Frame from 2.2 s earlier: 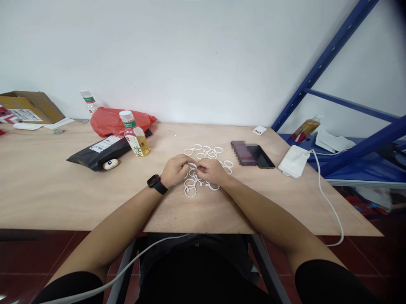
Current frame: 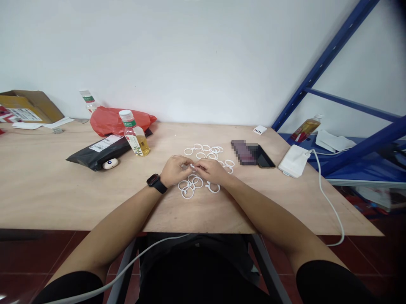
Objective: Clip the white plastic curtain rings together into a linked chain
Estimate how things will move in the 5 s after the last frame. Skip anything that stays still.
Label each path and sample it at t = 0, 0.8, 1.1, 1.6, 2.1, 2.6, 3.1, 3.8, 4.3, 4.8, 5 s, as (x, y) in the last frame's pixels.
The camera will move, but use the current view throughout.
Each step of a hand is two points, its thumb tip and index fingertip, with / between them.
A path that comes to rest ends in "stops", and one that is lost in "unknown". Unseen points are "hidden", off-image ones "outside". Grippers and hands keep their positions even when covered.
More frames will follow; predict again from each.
white plastic curtain ring: (193, 167) (200, 157) hidden hidden hidden hidden hidden hidden hidden hidden hidden
white plastic curtain ring: hidden (180, 165) (186, 167) (197, 162) (198, 163) (200, 165) (201, 156) hidden hidden hidden hidden
white plastic curtain ring: hidden (183, 175) (183, 175) hidden hidden hidden (185, 174) (191, 170) (196, 167) stops
left hand: (192, 166)/(194, 166) (177, 162)/(179, 164) (185, 166)/(185, 167) (195, 168)/(197, 163) (196, 169)/(199, 166) (198, 170)/(204, 169) (184, 168)/(189, 166) (190, 165)/(190, 167) (194, 167)/(194, 170) (195, 169)/(195, 169) (196, 171)/(195, 170)
right hand: (195, 168)/(194, 170) (203, 161)/(201, 159) (200, 165)/(196, 162) (197, 163)/(198, 167) (200, 164)/(203, 168) (205, 162)/(203, 166) (211, 156)/(206, 149) (195, 172)/(190, 170) (198, 166)/(197, 168) (197, 169)/(199, 172) (198, 171)/(201, 174)

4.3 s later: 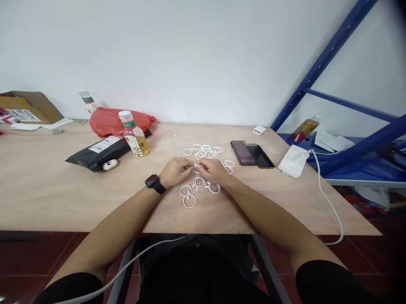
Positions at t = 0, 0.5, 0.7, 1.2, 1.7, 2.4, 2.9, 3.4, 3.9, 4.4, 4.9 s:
white plastic curtain ring: (196, 168) (197, 169) (197, 169) (198, 167) (199, 156) hidden hidden hidden hidden hidden hidden
white plastic curtain ring: (173, 181) (173, 181) (173, 181) (173, 181) (173, 181) (188, 177) (194, 170) (196, 171) (197, 161) hidden hidden
white plastic curtain ring: (164, 173) (164, 173) (164, 173) hidden hidden hidden hidden hidden hidden (168, 176) (189, 172)
left hand: (194, 167)/(194, 170) (195, 170)/(195, 170) (196, 171)/(195, 171) (193, 166)/(194, 167) (174, 168)/(175, 167) (187, 172)/(187, 173) (194, 169)/(192, 168) (195, 171)/(193, 171) (190, 163)/(190, 163) (170, 170)/(174, 169) (186, 167)/(186, 168)
right hand: (198, 167)/(197, 168) (197, 170)/(199, 172) (198, 171)/(201, 174) (203, 164)/(199, 166) (207, 159)/(201, 155) (198, 168)/(193, 166) (198, 168)/(193, 166) (199, 170)/(194, 169) (203, 160)/(196, 157) (202, 161)/(197, 158) (198, 164)/(195, 163)

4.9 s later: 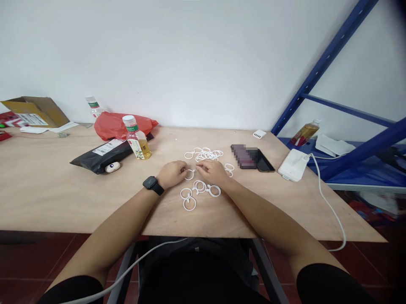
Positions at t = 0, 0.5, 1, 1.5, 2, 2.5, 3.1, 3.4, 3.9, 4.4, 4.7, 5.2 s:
white plastic curtain ring: (189, 175) (195, 172) (196, 171) (196, 171) (198, 170) (201, 159) hidden hidden hidden hidden hidden hidden
white plastic curtain ring: (198, 187) (198, 187) (198, 187) (198, 187) (198, 187) (197, 187) (197, 176) (194, 173) (191, 173) (201, 159) hidden hidden
white plastic curtain ring: (200, 186) (200, 186) (200, 186) (200, 186) (200, 186) (200, 186) (200, 186) (200, 186) (200, 186) (199, 185) (196, 171) (197, 171)
left hand: (187, 170)/(186, 171) (192, 169)/(191, 169) (194, 172)/(193, 172) (195, 172)/(193, 172) (196, 173)/(195, 173) (195, 193)/(192, 185) (193, 173)/(194, 174) (190, 170)/(193, 169) (186, 169)/(190, 169) (193, 186)/(198, 184) (194, 172)/(194, 173) (194, 170)/(195, 172)
right hand: (198, 167)/(195, 166) (197, 169)/(195, 169) (201, 170)/(195, 170) (201, 169)/(196, 171) (202, 168)/(196, 170) (207, 163)/(199, 156) (199, 172)/(194, 172) (198, 169)/(194, 170) (193, 172)/(189, 171) (202, 164)/(198, 161) (200, 166)/(194, 166) (201, 171)/(195, 169)

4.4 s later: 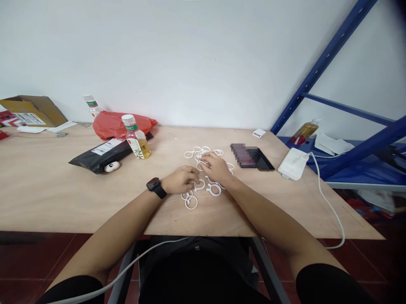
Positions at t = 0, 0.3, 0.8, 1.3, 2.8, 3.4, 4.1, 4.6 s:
white plastic curtain ring: (199, 184) (197, 170) (197, 171) (200, 165) hidden hidden hidden hidden
white plastic curtain ring: (187, 195) (187, 195) (187, 195) (187, 195) (194, 169) (195, 168) (195, 172) (196, 172)
white plastic curtain ring: (192, 202) (192, 202) (192, 202) (192, 202) (194, 171) stops
left hand: (193, 185)/(199, 184) (194, 171)/(194, 173) (194, 169)/(194, 171) (194, 173)/(193, 167) (187, 172)/(196, 166) (196, 170)/(194, 171) (197, 174)/(195, 176) (197, 172)/(196, 174)
right hand: (202, 163)/(198, 160) (200, 166)/(194, 166) (201, 170)/(195, 169) (206, 161)/(199, 153) (198, 168)/(195, 167) (198, 169)/(194, 166) (200, 172)/(196, 173) (201, 170)/(194, 171)

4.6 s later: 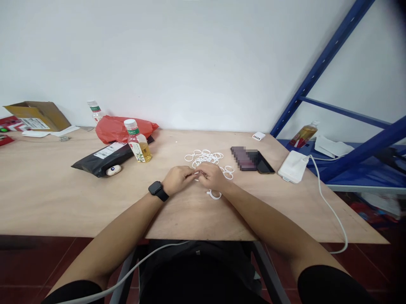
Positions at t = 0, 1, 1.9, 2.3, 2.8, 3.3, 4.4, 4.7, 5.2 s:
white plastic curtain ring: (196, 175) (195, 170) (198, 173) (200, 162) hidden hidden hidden hidden hidden
white plastic curtain ring: (197, 176) (196, 171) (198, 174) (200, 168) hidden hidden hidden hidden hidden
white plastic curtain ring: hidden hidden hidden (213, 181) (210, 181) (198, 179) (213, 175) hidden hidden
white plastic curtain ring: (215, 194) (215, 194) (215, 194) (215, 194) (215, 194) (215, 194) (215, 194) (214, 193) (199, 182)
left hand: (197, 176)/(197, 177) (193, 171)/(194, 168) (198, 176)/(195, 175) (195, 170)/(195, 167) (197, 180)/(199, 177) (194, 175)/(198, 177) (195, 178)/(200, 175) (196, 179)/(200, 175) (195, 176)/(200, 178)
right hand: (201, 173)/(194, 174) (197, 171)/(194, 171) (200, 174)/(200, 177) (208, 162)/(203, 157) (211, 177)/(208, 178) (197, 173)/(196, 175) (212, 180)/(206, 177) (210, 188)/(210, 190) (198, 177)/(201, 181)

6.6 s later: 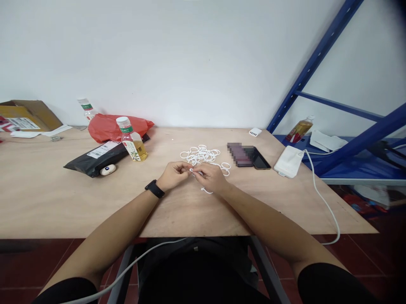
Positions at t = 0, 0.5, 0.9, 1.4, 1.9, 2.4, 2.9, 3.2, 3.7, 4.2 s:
white plastic curtain ring: (192, 172) (192, 173) (191, 173) (199, 165) hidden hidden hidden hidden hidden hidden
white plastic curtain ring: hidden hidden hidden hidden hidden (208, 160) (191, 171) (188, 170) (190, 173) (195, 170)
right hand: (195, 172)/(192, 174) (194, 172)/(192, 174) (191, 178)/(187, 179) (209, 164)/(203, 162) (213, 172)/(208, 169) (210, 164)/(205, 158) (194, 175)/(193, 166) (204, 162)/(200, 158) (189, 181)/(189, 177) (195, 171)/(195, 172)

